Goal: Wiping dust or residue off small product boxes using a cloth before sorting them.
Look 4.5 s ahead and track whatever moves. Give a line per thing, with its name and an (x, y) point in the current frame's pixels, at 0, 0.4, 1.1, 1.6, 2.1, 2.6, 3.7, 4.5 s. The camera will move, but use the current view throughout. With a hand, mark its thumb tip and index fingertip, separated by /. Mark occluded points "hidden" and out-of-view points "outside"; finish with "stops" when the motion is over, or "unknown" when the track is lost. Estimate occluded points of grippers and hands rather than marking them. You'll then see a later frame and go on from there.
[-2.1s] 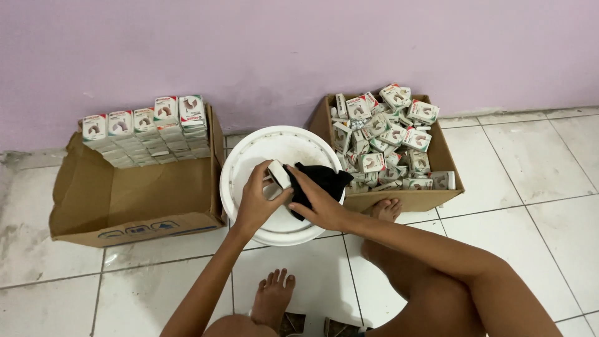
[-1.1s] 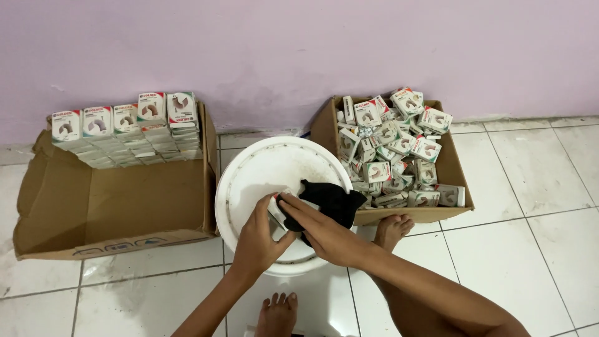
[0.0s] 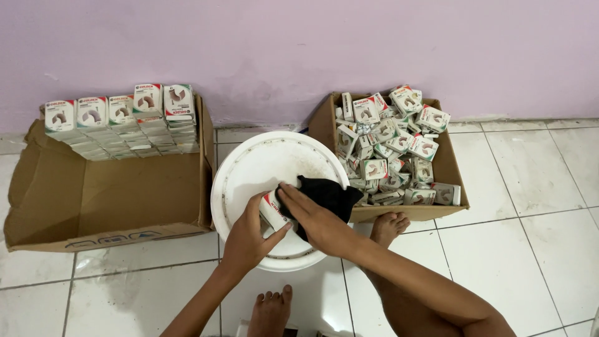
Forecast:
right hand: (299, 219)/(277, 194) (299, 223)/(276, 198) (306, 214)/(281, 185) (318, 214)/(282, 193) (312, 221)/(280, 198) (309, 219)/(308, 175) (323, 210)/(310, 182) (275, 248)/(274, 204)

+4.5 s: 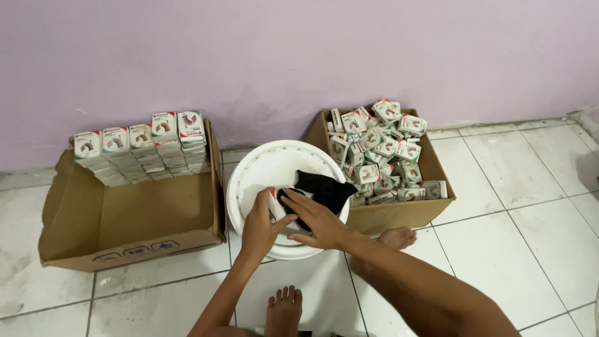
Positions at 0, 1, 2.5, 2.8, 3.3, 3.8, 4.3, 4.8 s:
left hand: (299, 214)/(275, 188) (303, 218)/(273, 178) (293, 224)/(273, 190) (292, 225)/(274, 190) (295, 223)/(274, 190) (285, 215)/(280, 189) (277, 208)/(278, 184) (299, 226)/(283, 189)
right hand: (286, 237)/(282, 198) (288, 236)/(291, 189) (290, 224)/(286, 192) (288, 223)/(284, 192) (287, 223)/(286, 192) (292, 226)/(285, 197) (290, 224)/(285, 192) (288, 225)/(288, 192)

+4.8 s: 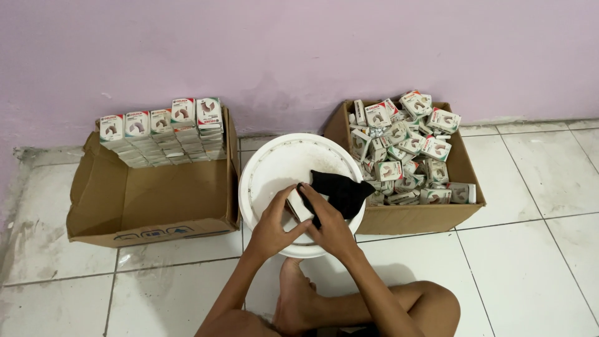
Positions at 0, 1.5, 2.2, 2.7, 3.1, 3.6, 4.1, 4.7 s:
small white product box with red and green corners: (298, 206) (297, 207) (296, 202) (299, 202) (297, 203) (294, 202) (287, 193) (296, 199)
left hand: (310, 223)/(295, 184) (310, 222)/(293, 186) (309, 219)/(291, 184) (312, 221)/(292, 184) (312, 222)/(292, 182) (313, 220)/(291, 179) (291, 211)/(278, 180) (290, 206)/(280, 180)
right hand: (299, 220)/(301, 187) (302, 223)/(299, 189) (304, 221)/(305, 182) (305, 221)/(306, 180) (303, 224)/(299, 187) (302, 222)/(299, 187) (307, 215)/(297, 190) (315, 203)/(316, 182)

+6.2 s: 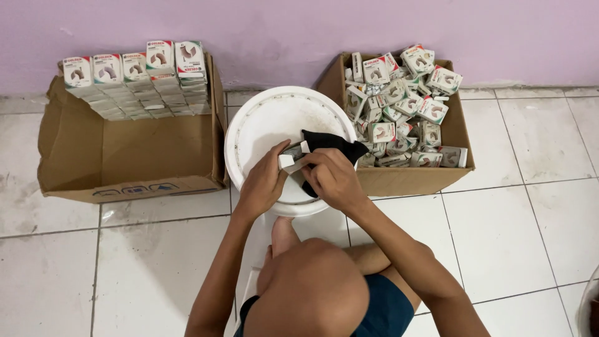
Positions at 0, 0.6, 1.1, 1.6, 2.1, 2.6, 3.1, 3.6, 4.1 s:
small white product box with red and green corners: (293, 161) (288, 173) (290, 173) (288, 174) (285, 159) (254, 138) stops
clear plastic bag of cable clips: hidden hidden hidden hidden (299, 142) (298, 167) (291, 158) stops
left hand: (284, 170)/(288, 141) (283, 175)/(293, 149) (284, 175)/(291, 158) (285, 173)/(292, 157) (287, 168)/(277, 140) (283, 161)/(278, 134) (298, 172)/(300, 154) (301, 172)/(300, 152) (293, 169)/(300, 149)
right hand: (303, 163)/(316, 181) (297, 161)/(293, 159) (297, 158)/(294, 161) (292, 161)/(290, 161) (322, 143)/(322, 140) (302, 148)/(295, 139) (338, 35)/(344, 15) unknown

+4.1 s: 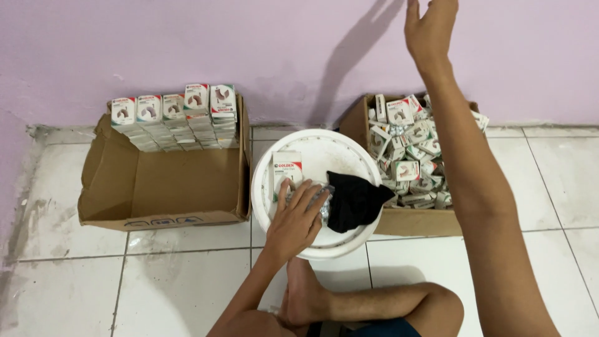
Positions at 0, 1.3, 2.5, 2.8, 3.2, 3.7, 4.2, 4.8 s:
clear plastic bag of cable clips: (320, 202) (322, 209) (319, 219) (321, 222) (324, 217) (324, 220) (327, 223) (323, 228)
left hand: (322, 213)/(329, 194) (324, 220)/(320, 200) (326, 219)/(319, 205) (327, 226)/(322, 193) stops

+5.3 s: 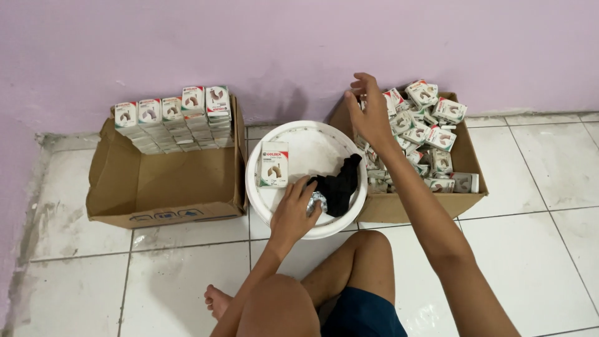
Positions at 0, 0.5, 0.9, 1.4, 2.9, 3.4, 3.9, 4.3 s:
right hand: (346, 99)/(351, 84) (317, 184)/(314, 179) (321, 190)/(313, 182) (322, 195)/(315, 195) (362, 3)/outside (322, 71)/(336, 37) (322, 193)/(319, 183) (322, 190)/(318, 188)

